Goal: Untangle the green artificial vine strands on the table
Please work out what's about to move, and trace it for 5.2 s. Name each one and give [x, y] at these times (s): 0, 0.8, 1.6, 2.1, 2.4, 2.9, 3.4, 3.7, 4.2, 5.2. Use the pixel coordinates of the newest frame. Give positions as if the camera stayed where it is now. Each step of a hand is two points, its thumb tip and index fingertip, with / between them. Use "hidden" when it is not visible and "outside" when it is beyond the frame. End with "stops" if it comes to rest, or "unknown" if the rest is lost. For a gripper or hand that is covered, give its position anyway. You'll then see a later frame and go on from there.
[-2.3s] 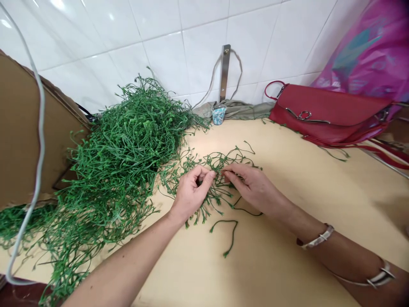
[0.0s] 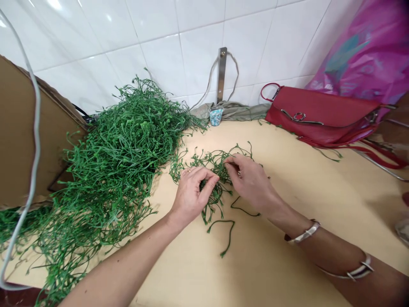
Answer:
knotted green vine strand: hidden hidden [225, 131] [229, 110] [227, 115] [249, 120] [229, 109] [232, 111] [236, 117] [234, 113]
left hand: [216, 177]/[214, 186] [204, 170]/[204, 178] [216, 144]/[205, 125] [223, 111]/[222, 115] [223, 110]/[224, 117] [235, 114]/[235, 122] [226, 100]/[223, 108] [226, 105]/[221, 116] [234, 110]/[227, 120] [232, 112]/[225, 122]
right hand: [227, 165]/[224, 171] [247, 154]/[235, 156] [228, 128]/[226, 129] [237, 102]/[234, 110] [235, 102]/[231, 107] [248, 104]/[245, 107] [235, 94]/[226, 99] [241, 99]/[239, 110] [252, 96]/[253, 101] [240, 109]/[237, 114]

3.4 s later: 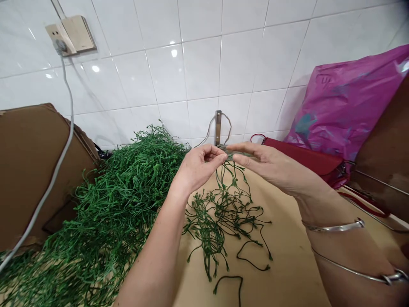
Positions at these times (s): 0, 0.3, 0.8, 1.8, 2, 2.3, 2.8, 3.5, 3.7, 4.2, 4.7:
knotted green vine strand: [229, 162] [231, 163] [234, 166] [232, 163] [232, 164] [231, 163] [230, 169] [234, 163] [235, 162] [253, 174] [245, 164]
left hand: [226, 156]/[224, 161] [227, 159]/[223, 166] [233, 164]/[228, 171] [231, 164]/[226, 171] [231, 163]/[225, 171] [229, 164]/[225, 172] [230, 161]/[225, 169] [231, 163]/[231, 169] [232, 164]/[231, 169] [254, 168]/[250, 181] [245, 159]/[242, 163]
right hand: [233, 154]/[226, 154] [238, 155]/[237, 162] [245, 149]/[246, 153] [237, 161]/[235, 163] [234, 160]/[232, 162] [232, 160]/[230, 163] [249, 160]/[245, 165] [235, 161]/[235, 161] [238, 156]/[239, 158] [248, 151]/[250, 149] [253, 150]/[248, 160]

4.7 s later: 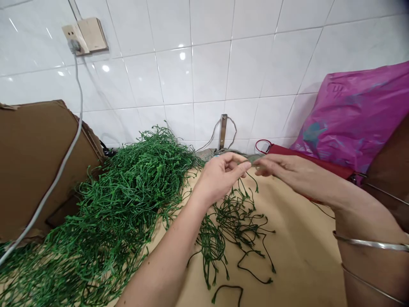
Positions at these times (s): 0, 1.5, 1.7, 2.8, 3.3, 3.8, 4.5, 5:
small tangle of green vine strands: [227, 223] [227, 223] [227, 223] [227, 223] [227, 223] [219, 244] [214, 226] [230, 236]
knotted green vine strand: [251, 171] [247, 168] [243, 149] [299, 197] hidden hidden hidden hidden
left hand: [251, 165]/[248, 169] [245, 162]/[242, 177] [243, 149]/[241, 167] [292, 198]/[287, 216] [234, 187]/[230, 190] [228, 233]/[218, 218] [194, 217]/[203, 207] [200, 216]/[205, 201]
right hand: [260, 156]/[253, 167] [250, 156]/[253, 157] [283, 140]/[296, 145] [247, 150]/[254, 167] unknown

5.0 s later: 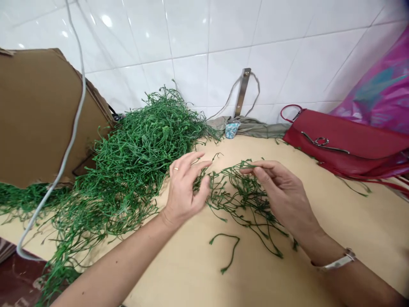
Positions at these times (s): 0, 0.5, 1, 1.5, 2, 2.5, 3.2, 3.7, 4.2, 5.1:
small tangle of green vine strands: [234, 188] [240, 200] [237, 199] [240, 192] [232, 193] stops
left hand: [205, 176]/[211, 163] [231, 198]/[228, 195] [223, 191]/[229, 195] [223, 189]/[216, 204] [221, 186]/[217, 200] [228, 188]/[223, 202] [222, 184]/[218, 196] [227, 189]/[223, 203] [219, 185]/[215, 201] [228, 187]/[223, 202]
right hand: [254, 169]/[251, 169] [249, 176]/[244, 179] [243, 184]/[231, 183] [273, 168]/[267, 169] [237, 186]/[228, 188] [239, 179]/[240, 187] [233, 183]/[226, 183] [245, 191]/[241, 193] [281, 165]/[279, 166] [237, 184]/[237, 196]

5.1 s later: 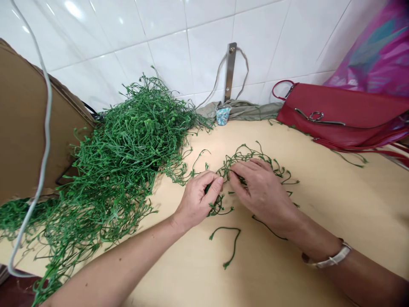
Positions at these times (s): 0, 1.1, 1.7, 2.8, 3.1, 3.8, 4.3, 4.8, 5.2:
small tangle of green vine strands: [224, 181] [219, 183] [225, 182] [224, 180] [216, 186] [230, 181] [219, 177] [223, 181] [227, 181]
left hand: [221, 177]/[217, 193] [212, 173]/[211, 187] [222, 179]/[215, 196] [218, 176]/[213, 193] [204, 169]/[213, 184] [221, 179]/[220, 184] [210, 172]/[210, 177] [217, 184]/[214, 187] [220, 192]/[215, 194]
right hand: [230, 172]/[232, 185] [228, 174]/[221, 174] [240, 166]/[239, 176] [245, 161]/[247, 173] [271, 143]/[267, 139] [241, 159]/[235, 157] [228, 173]/[227, 171] [232, 180]/[232, 186] [252, 174]/[243, 179]

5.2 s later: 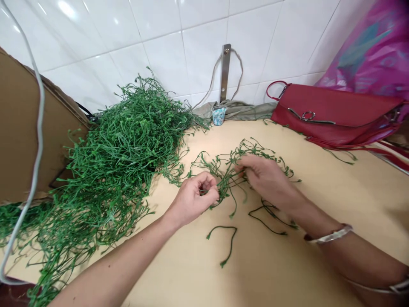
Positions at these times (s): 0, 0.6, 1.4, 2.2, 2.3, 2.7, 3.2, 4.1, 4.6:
small tangle of green vine strands: [224, 181] [221, 176] [222, 178] [221, 178] [220, 176] [221, 178] [225, 179] [215, 172] [220, 181]
left hand: [217, 191]/[212, 193] [216, 183]/[212, 185] [218, 181]/[217, 186] [221, 177]/[217, 185] [220, 176]/[214, 187] [220, 180]/[217, 183] [224, 183]/[218, 192] [217, 170]/[212, 179] [225, 180]/[217, 185]
right hand: [248, 173]/[239, 179] [228, 172]/[224, 170] [244, 161]/[242, 162] [231, 172]/[228, 175] [232, 172]/[230, 178] [233, 178]/[231, 186] [237, 178]/[236, 180] [257, 150]/[249, 147] [222, 188]/[222, 188]

